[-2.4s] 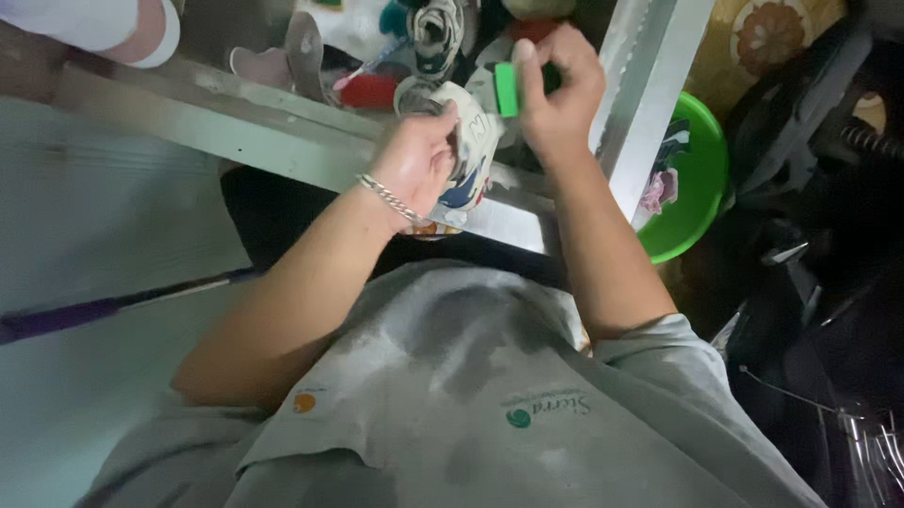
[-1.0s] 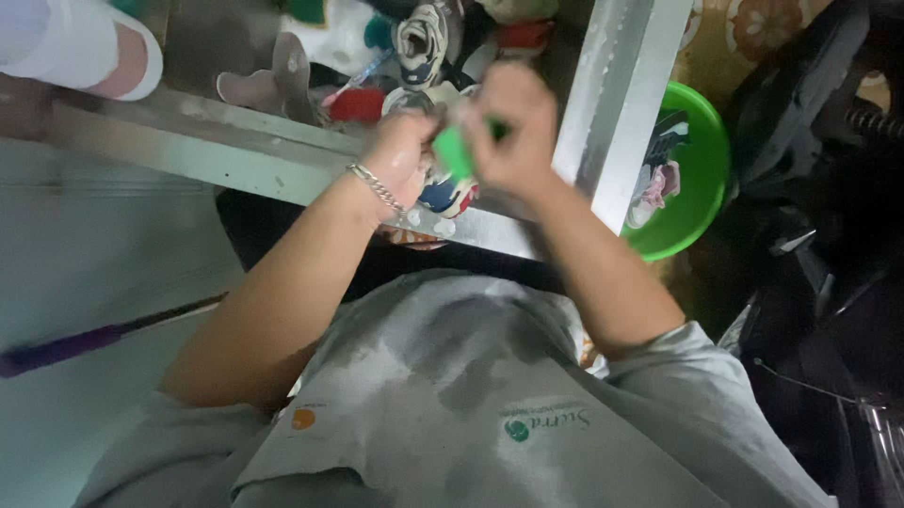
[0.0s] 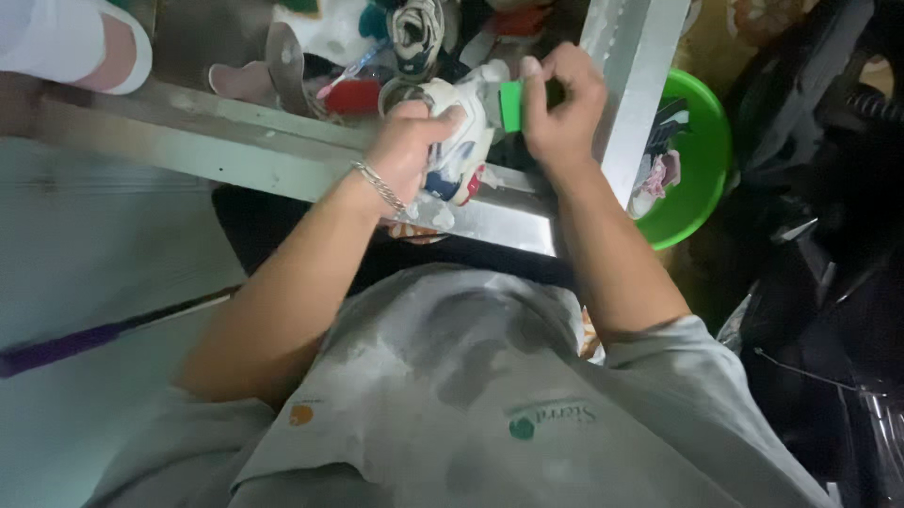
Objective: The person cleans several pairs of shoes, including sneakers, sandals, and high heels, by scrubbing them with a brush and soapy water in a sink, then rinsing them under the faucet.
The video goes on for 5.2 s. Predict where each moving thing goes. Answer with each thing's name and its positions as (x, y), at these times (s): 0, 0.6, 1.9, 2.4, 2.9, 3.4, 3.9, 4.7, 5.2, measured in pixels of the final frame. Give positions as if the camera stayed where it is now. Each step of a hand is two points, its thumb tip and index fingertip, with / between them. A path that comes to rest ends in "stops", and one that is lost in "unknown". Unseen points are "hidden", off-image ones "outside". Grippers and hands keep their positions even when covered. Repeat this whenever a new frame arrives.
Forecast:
small white sneaker with navy trim and N strap: (458, 138) (470, 135) (481, 119) (480, 139) (415, 118) (407, 117) (426, 124) (437, 125) (437, 121)
green scrub brush: (518, 104) (531, 110) (477, 178) (524, 105) (546, 38) (530, 58) (515, 77) (509, 154) (482, 188)
left hand: (462, 111)/(458, 116) (475, 98)/(458, 123) (446, 77)/(512, 73) (436, 141)/(440, 62) (432, 195)/(420, 129) (438, 190)/(430, 167) (470, 183)/(460, 152) (480, 186)/(482, 183) (485, 182)/(481, 176)
right hand: (519, 71)/(528, 102) (530, 72)/(542, 102) (505, 111)/(521, 141) (522, 80)/(541, 116) outside/(551, 30) (475, 112)/(489, 119) (509, 103)/(508, 57) (519, 116)/(530, 146) (497, 133)/(509, 162)

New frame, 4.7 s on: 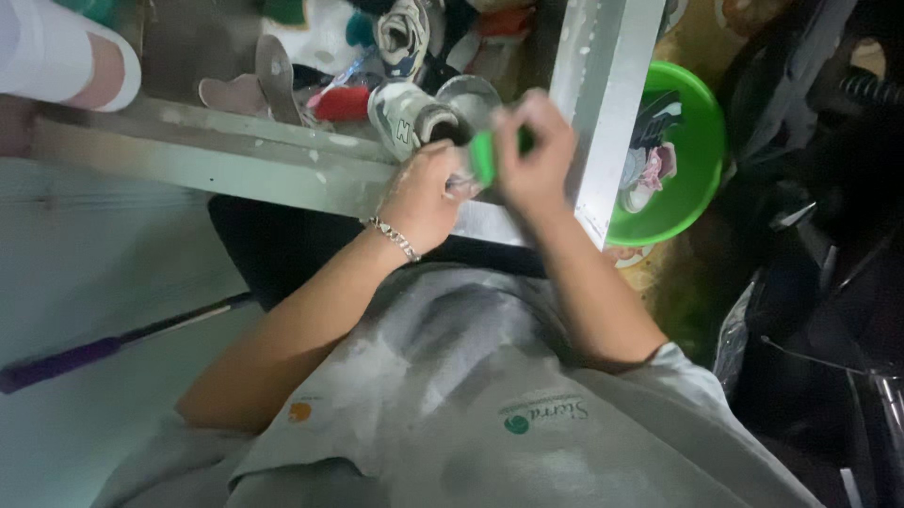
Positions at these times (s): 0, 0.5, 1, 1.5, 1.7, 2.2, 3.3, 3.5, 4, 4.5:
green scrub brush: (490, 154) (465, 188) (466, 174) (492, 148) (508, 137) (488, 157) (466, 179) (457, 187) (521, 118) (466, 245)
left hand: (467, 188)/(468, 185) (471, 183)/(467, 177) (462, 184)/(468, 179) (464, 185)/(461, 177) (470, 187)/(459, 180) (453, 187)/(465, 172) (466, 183)/(460, 180) (459, 182)/(470, 171) (468, 187)/(462, 166) (445, 182)/(440, 162)
right hand: (498, 116)/(511, 145) (476, 134)/(491, 162) (485, 123)/(497, 149) (498, 110)/(514, 138) (502, 104)/(515, 133) (484, 116)/(501, 146) (469, 129)/(487, 153) (480, 121)/(490, 147) (528, 80)/(545, 110) (444, 228)/(434, 170)

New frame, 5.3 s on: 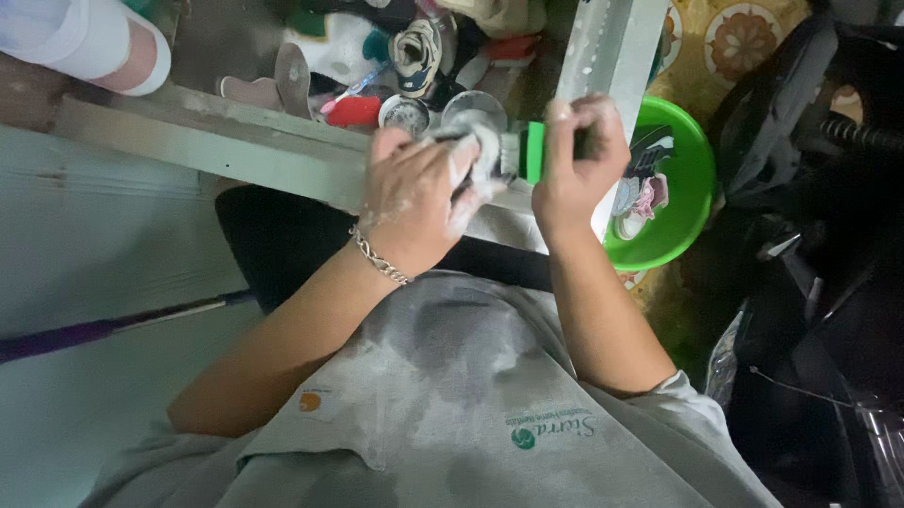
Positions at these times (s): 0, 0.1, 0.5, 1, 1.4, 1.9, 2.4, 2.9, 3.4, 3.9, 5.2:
small white sneaker with navy trim and N strap: (472, 158) (480, 163) (468, 148) (468, 157) (466, 155) (461, 150) (480, 149) (469, 134) (377, 139) (373, 170) (453, 212)
green scrub brush: (538, 151) (534, 142) (483, 182) (514, 139) (496, 146) (482, 157) (520, 124) (519, 111) hidden hidden (460, 190)
left hand: (492, 181)/(478, 157) (491, 193)/(478, 177) (480, 182)/(486, 169) (474, 180)/(479, 158) (479, 173)/(488, 81) (487, 171)/(455, 56) (494, 177)/(457, 59) (476, 157)/(461, 72) (422, 200)/(383, 107) (402, 214)/(370, 158) (481, 228)/(459, 157)
right hand: (565, 106)/(570, 139) (548, 98)/(557, 138) (514, 113)/(530, 146) (523, 96)/(537, 130) (514, 95)/(527, 130) (509, 98)/(526, 134) (530, 85)/(546, 121) (533, 77)/(545, 110) (489, 131)/(499, 126) (463, 142)/(472, 121) (484, 124)/(493, 150)

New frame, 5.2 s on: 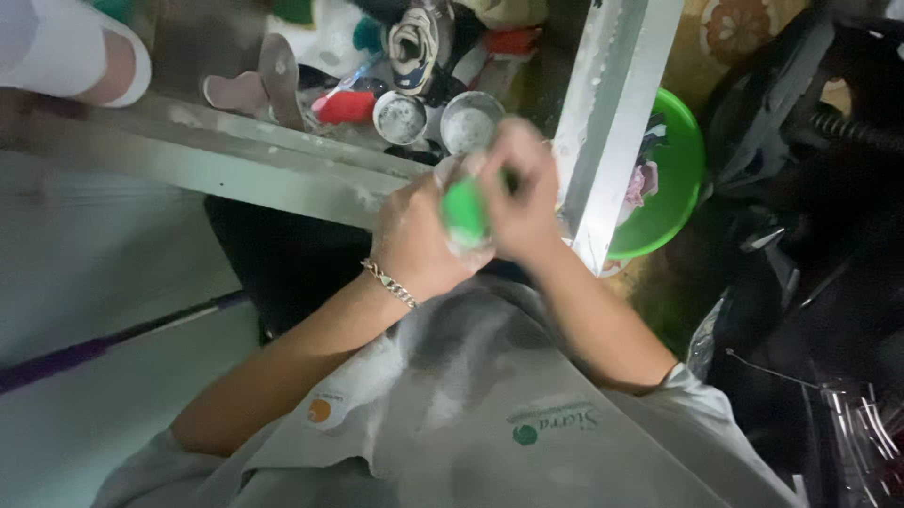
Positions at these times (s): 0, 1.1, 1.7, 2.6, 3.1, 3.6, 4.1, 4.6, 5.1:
small white sneaker with navy trim and N strap: (460, 226) (472, 204) (463, 198) (443, 202) (395, 159) (355, 74) (393, 40) (421, 38) (422, 7)
green scrub brush: (469, 206) (527, 144) (528, 156) (501, 147) (463, 53) (463, 53) hidden hidden hidden
left hand: (488, 242)/(467, 169) (478, 243)/(460, 158) (484, 225)/(446, 163) (447, 234)/(430, 168) (384, 197)/(385, 184) (308, 81)/(350, 54) (345, 17)/(356, 11) (404, 22)/(411, 42) outside
right hand: (496, 140)/(504, 166) (524, 113)/(527, 138) (528, 124)/(529, 153) (517, 108)/(527, 134) (436, 147)/(406, 94) (392, 167)/(401, 126) (445, 26)/outside (423, 39)/(444, 23) outside

